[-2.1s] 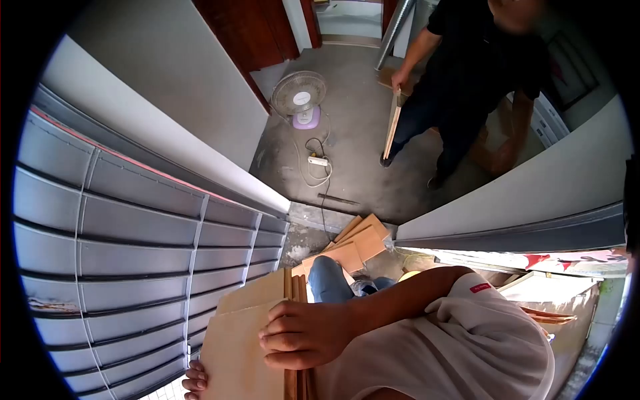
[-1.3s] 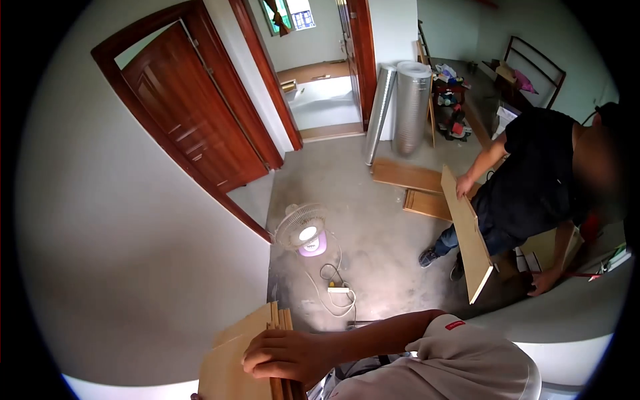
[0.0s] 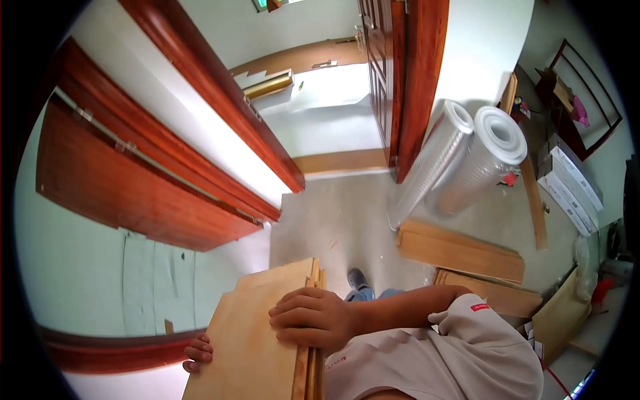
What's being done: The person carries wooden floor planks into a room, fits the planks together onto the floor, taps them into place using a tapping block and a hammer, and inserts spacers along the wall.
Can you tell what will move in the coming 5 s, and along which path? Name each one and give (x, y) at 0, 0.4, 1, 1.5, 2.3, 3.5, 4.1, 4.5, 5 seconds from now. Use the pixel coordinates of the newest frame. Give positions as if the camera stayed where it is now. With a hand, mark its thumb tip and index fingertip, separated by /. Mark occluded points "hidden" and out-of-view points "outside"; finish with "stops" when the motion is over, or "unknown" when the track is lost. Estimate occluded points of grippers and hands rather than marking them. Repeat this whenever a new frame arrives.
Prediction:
stack of wooden floor planks: (258, 340) (242, 225) (272, 106) (269, 81) (268, 46) (282, 10) (291, 7) (290, 6) (283, 12)
left hand: (200, 375)/(198, 366) (179, 216)/(182, 202) (240, 67)/(243, 62) (245, 48)/(250, 44) (252, 22)/(256, 19) outside (297, 0)/(295, 7) (300, 2)/(300, 8) (291, 19)/(293, 22)
right hand: (288, 339)/(285, 334) (273, 153)/(272, 141) (301, 42)/(300, 36) (295, 28)/(295, 24) (286, 9)/(285, 7) outside outside outside/(308, 1) (298, 11)/(301, 14)

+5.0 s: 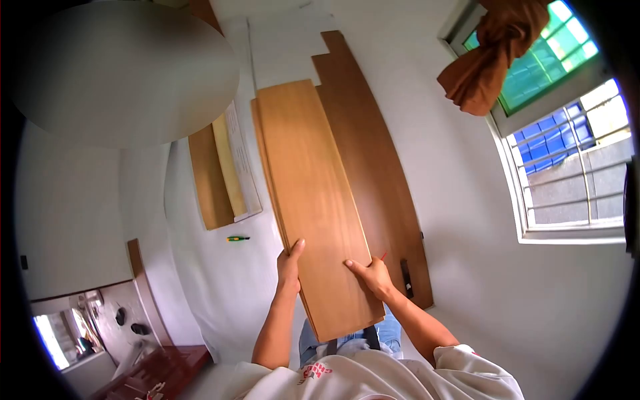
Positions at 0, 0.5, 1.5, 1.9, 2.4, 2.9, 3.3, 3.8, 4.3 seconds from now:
stack of wooden floor planks: (315, 205) (346, 179) (357, 168) (342, 146) stops
long wooden floor plank: hidden hidden hidden hidden (332, 184) (300, 253) (277, 303) (282, 298) (282, 291)
claw hammer: (303, 263) (303, 263) (297, 257) (300, 270) (303, 275) (303, 275) (303, 268) (316, 235) (320, 239)
white tapping block: (306, 274) (306, 274) (303, 279) (303, 276) (305, 273) (305, 273) (305, 275) (308, 241) (307, 249)
left hand: (300, 242)/(301, 241) (339, 196)/(337, 200) (305, 263)/(301, 259) (309, 277)/(301, 276) (297, 274)/(288, 275) unknown
right hand: (348, 264)/(356, 262) (363, 207)/(368, 219) (378, 195)/(386, 194) (368, 192)/(373, 190) (348, 195)/(348, 192) unknown

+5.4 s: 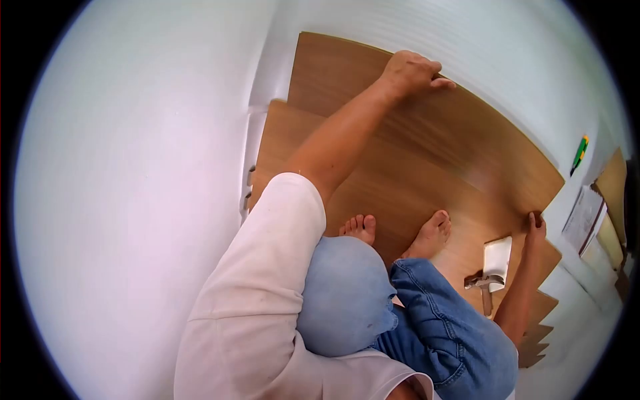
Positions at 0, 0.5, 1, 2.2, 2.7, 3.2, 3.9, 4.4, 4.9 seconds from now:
long wooden floor plank: (440, 125) (431, 118) (429, 118) (423, 119) (432, 121) (426, 123) (424, 127) (428, 118) (415, 113)
left hand: (451, 88)/(426, 77) (434, 78)/(410, 70) (432, 77)/(407, 70) (431, 73)/(409, 66) (428, 74)/(414, 64) (424, 75)/(405, 70) (415, 76)/(406, 66) (401, 65)/(395, 51) (307, 42)/(292, 34)
right hand: (532, 211)/(535, 211) (526, 206)/(531, 207) (526, 206)/(530, 207) (527, 203)/(535, 204) (498, 130)/(508, 121) (496, 130)/(504, 123) (493, 129)/(501, 117) stops

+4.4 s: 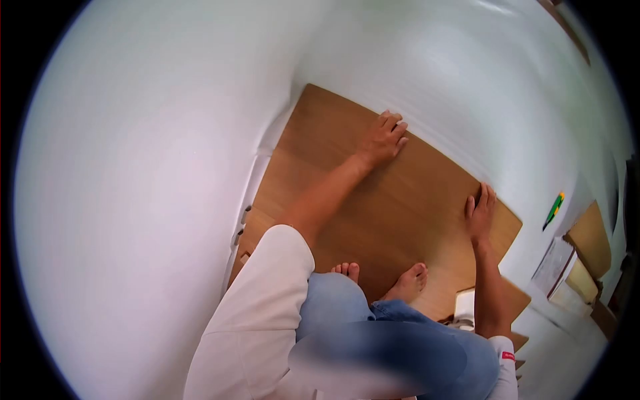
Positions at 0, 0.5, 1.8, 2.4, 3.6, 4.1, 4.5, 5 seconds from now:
short wooden floor plank: hidden hidden hidden hidden (434, 371) (450, 376) (477, 358) (492, 310)
left hand: (402, 133)/(399, 120) (321, 96)/(308, 85) (333, 199)/(325, 173) (334, 203)/(327, 174) (336, 206)/(329, 179) (331, 200)/(326, 175) (349, 219)/(342, 192) (330, 203)/(330, 180)
right hand: (472, 195)/(483, 179) (472, 198)/(482, 182) (463, 255)/(472, 241) (403, 370)/(403, 382) (415, 366)/(419, 371) (449, 367)/(444, 371) (480, 342)/(468, 349) (496, 272)/(491, 290)

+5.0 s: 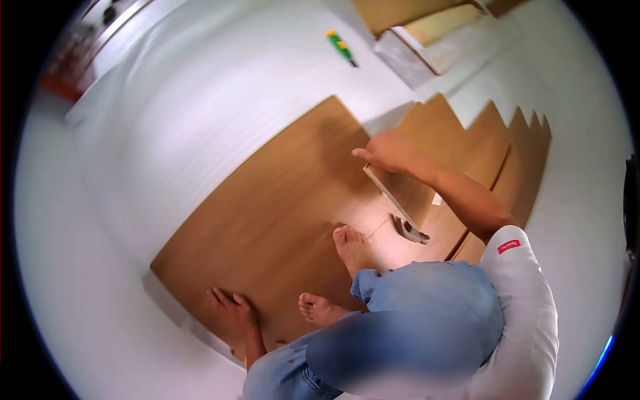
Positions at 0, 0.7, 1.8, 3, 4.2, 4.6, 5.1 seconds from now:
short wooden floor plank: (405, 165) (227, 188) (178, 190) (158, 199) (165, 195) stops
left hand: (234, 297)/(214, 290) (204, 287)/(191, 285) (153, 267)/(146, 267) (154, 267)/(145, 268) (156, 264)/(144, 265) (156, 263)/(145, 260) (154, 256)/(144, 258)
right hand: (355, 154)/(381, 160) (190, 203)/(191, 194) (168, 175)/(160, 166) (142, 177)/(140, 173) (151, 177)/(149, 170) stops

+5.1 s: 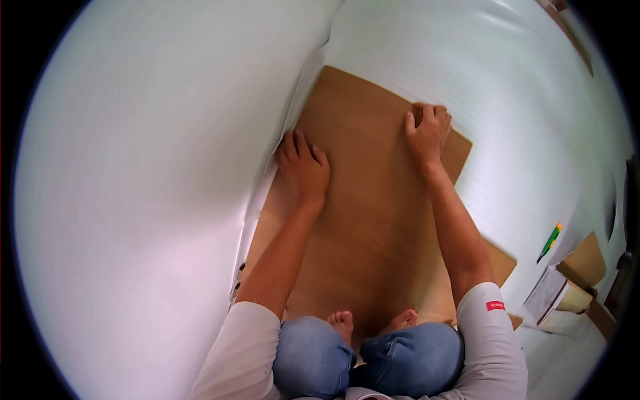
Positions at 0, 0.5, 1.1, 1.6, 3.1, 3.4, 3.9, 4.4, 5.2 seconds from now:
short wooden floor plank: (385, 125) (389, 139) (382, 141) stops
small dark spacer: (237, 287) (237, 287) (237, 287) (235, 295) (287, 125) stops
small dark spacer: (242, 267) (242, 267) (242, 267) (242, 267) (262, 272) (278, 248) (265, 186) (274, 173) (256, 204)
left hand: (311, 149)/(299, 133) (315, 146)/(294, 128) (320, 183)/(307, 172) (240, 292)/(233, 301) (265, 268)/(259, 270) (279, 249)/(274, 246) (284, 264)/(271, 252) (283, 264)/(271, 253) (250, 271)/(241, 267)
right hand: (410, 114)/(417, 106) (324, 74)/(322, 64) (359, 206)/(349, 185) (285, 255)/(282, 246) (298, 182)/(299, 168) (284, 244)/(276, 237) (270, 189)/(265, 179) (263, 179)/(271, 168) (299, 237)/(292, 234)

